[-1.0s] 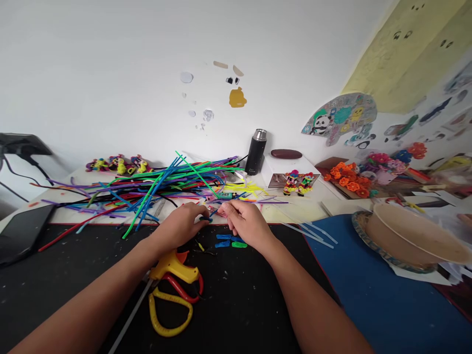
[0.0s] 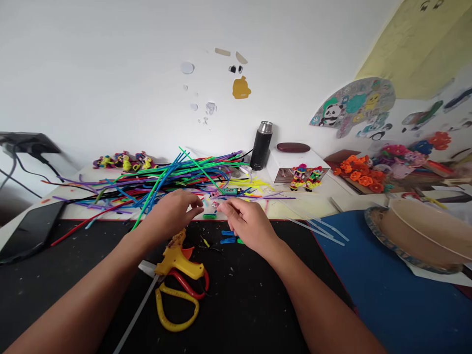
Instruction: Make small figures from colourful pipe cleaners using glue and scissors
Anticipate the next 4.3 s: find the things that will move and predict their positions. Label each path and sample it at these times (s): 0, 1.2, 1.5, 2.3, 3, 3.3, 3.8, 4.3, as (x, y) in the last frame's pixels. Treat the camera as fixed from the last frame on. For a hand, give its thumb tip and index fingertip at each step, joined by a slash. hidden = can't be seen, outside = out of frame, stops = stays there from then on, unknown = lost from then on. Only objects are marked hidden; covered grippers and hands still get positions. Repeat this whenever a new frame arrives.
yellow hot glue gun: (177, 259) (190, 220) (219, 190) (221, 189) (237, 185) (237, 189) stops
small green and blue pipe cleaner figure: (209, 216) hidden hidden hidden (211, 217) (209, 206) (212, 202) (215, 202)
left hand: (201, 207)/(202, 209) (133, 153)/(144, 166) (183, 179)/(180, 202) (218, 209)/(215, 224) (205, 218)/(208, 216) (206, 209)/(206, 209) (215, 205)/(212, 199) (217, 206)/(214, 201)
right hand: (219, 205)/(217, 216) (193, 235)/(192, 216) (217, 204)/(223, 190) (221, 204)/(221, 189) (243, 187)/(239, 199) (232, 192)/(228, 203) (230, 190)/(234, 203) (227, 193)/(232, 206)

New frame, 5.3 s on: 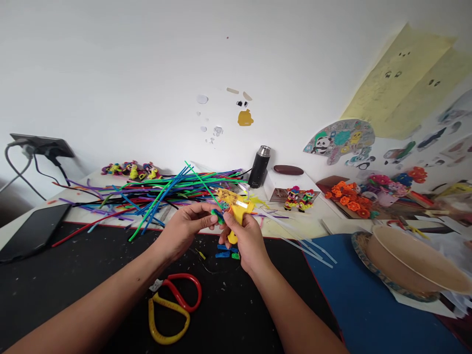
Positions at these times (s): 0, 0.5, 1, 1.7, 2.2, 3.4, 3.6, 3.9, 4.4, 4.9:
yellow hot glue gun: (235, 206) (239, 204) (239, 203) (240, 207) (238, 208) (246, 203) (246, 204) (247, 205) (249, 201) (237, 207)
small green and blue pipe cleaner figure: (217, 215) (218, 219) (219, 222) (215, 218) (192, 194) (221, 231) (223, 232) (228, 248) (207, 208) (199, 199)
left hand: (220, 218)/(218, 211) (222, 223)/(223, 217) (223, 223)/(225, 218) (219, 220)/(221, 215) (196, 194)/(196, 191) (225, 233)/(226, 229) (225, 234)/(226, 229) (230, 251)/(234, 250) (211, 209)/(209, 207) (202, 199)/(199, 197)
right hand: (225, 210)/(227, 216) (244, 201)/(230, 213) (242, 201)/(230, 213) (239, 202)/(225, 215) (236, 206)/(224, 223) (248, 199)/(229, 205) (248, 200)/(228, 205) (250, 199)/(230, 205) (254, 197)/(235, 208) (234, 207)/(222, 226)

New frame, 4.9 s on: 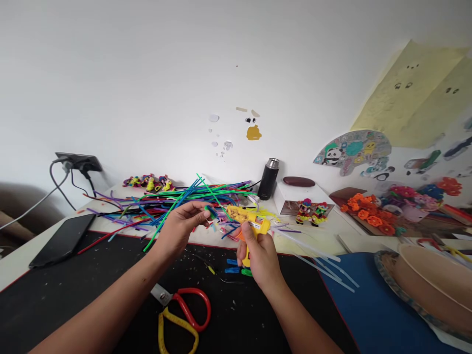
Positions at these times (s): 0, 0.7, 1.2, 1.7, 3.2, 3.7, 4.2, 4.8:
left hand: (213, 212)/(209, 209) (216, 215)/(213, 212) (216, 216)/(214, 212) (216, 215)/(213, 212) (212, 212)/(208, 207) (210, 211)/(205, 206) (209, 211)/(203, 205) (206, 210)/(201, 203)
right hand: (244, 220)/(232, 239) (238, 225)/(234, 248) (238, 225)/(235, 249) (238, 225)/(236, 250) (238, 226)/(237, 254) (237, 226)/(237, 254) (237, 226)/(237, 256) (233, 228)/(235, 254)

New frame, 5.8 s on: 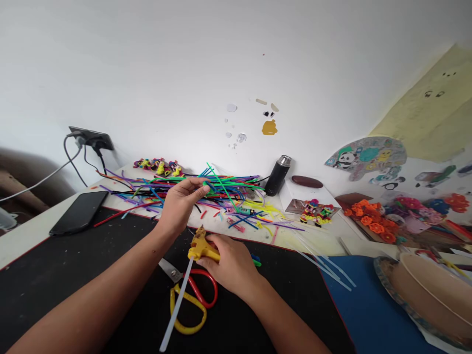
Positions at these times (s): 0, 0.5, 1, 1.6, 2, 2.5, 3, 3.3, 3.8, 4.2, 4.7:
yellow hot glue gun: (201, 248) (199, 261) stops
small green and blue pipe cleaner figure: (208, 185) (214, 190) (220, 196) (226, 203) (228, 207) (236, 218) stops
folded blue pipe cleaner piece: (241, 249) (241, 249) (241, 249) (236, 249) (241, 227) (251, 217) stops
left hand: (212, 187)/(207, 183) (217, 193)/(211, 187) (223, 200)/(217, 194) (229, 205)/(224, 200) (232, 207)/(228, 204) (240, 219)/(235, 214) (241, 222)/(238, 217) (244, 224)/(239, 218) stops
right hand: (199, 260)/(204, 240) (237, 233)/(234, 234) (243, 248)/(242, 252) (240, 250)/(237, 252) (239, 231)/(237, 233) (246, 221)/(244, 224) (245, 222)/(243, 225) (245, 222)/(243, 225) (245, 223)/(245, 228) stops

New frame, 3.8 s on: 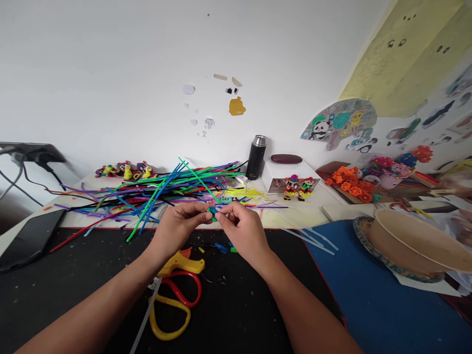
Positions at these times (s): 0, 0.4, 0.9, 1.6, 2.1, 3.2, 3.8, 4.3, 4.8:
small green and blue pipe cleaner figure: (212, 213) (213, 213) (213, 213) (214, 212) (214, 213) (215, 212) (197, 197) (187, 191) (179, 187)
left hand: (217, 216)/(213, 215) (219, 215)/(215, 213) (218, 215)/(215, 212) (218, 216)/(211, 211) (219, 217)/(211, 211) (218, 216)/(211, 212) (198, 197)/(192, 196) (186, 191)/(182, 191) (179, 187)/(176, 187)
right hand: (219, 214)/(221, 219) (218, 216)/(221, 220) (219, 216)/(220, 220) (219, 215)/(221, 219) (218, 215)/(221, 219) (218, 213)/(219, 216) (203, 227)/(206, 228) (179, 280)/(184, 260) (184, 265)/(184, 255)

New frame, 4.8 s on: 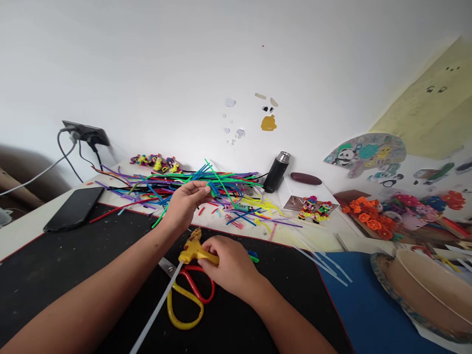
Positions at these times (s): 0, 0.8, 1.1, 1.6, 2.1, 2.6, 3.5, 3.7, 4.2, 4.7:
yellow hot glue gun: (194, 249) (251, 206) (252, 206) (260, 209) (262, 209) (264, 211) (272, 208) (261, 212) (257, 215) (257, 216)
small green and blue pipe cleaner figure: (212, 188) (204, 183) (207, 185) (214, 192) (225, 201) (239, 216) (225, 199) (222, 197) (223, 200) (223, 201)
left hand: (213, 188)/(207, 187) (206, 183)/(199, 182) (209, 185)/(202, 184) (215, 190)/(208, 188) (226, 200)/(220, 196) (240, 217)/(233, 213) (228, 202)/(222, 198) (226, 200)/(217, 195) (230, 204)/(220, 197) (230, 205)/(221, 198)
right hand: (201, 261)/(202, 252) (256, 208)/(253, 215) (260, 208)/(254, 215) (263, 209)/(247, 217) (252, 208)/(242, 216) (247, 211)/(244, 220) (260, 207)/(247, 217) (249, 214)/(240, 233) (246, 215)/(239, 236) (245, 216)/(240, 240)

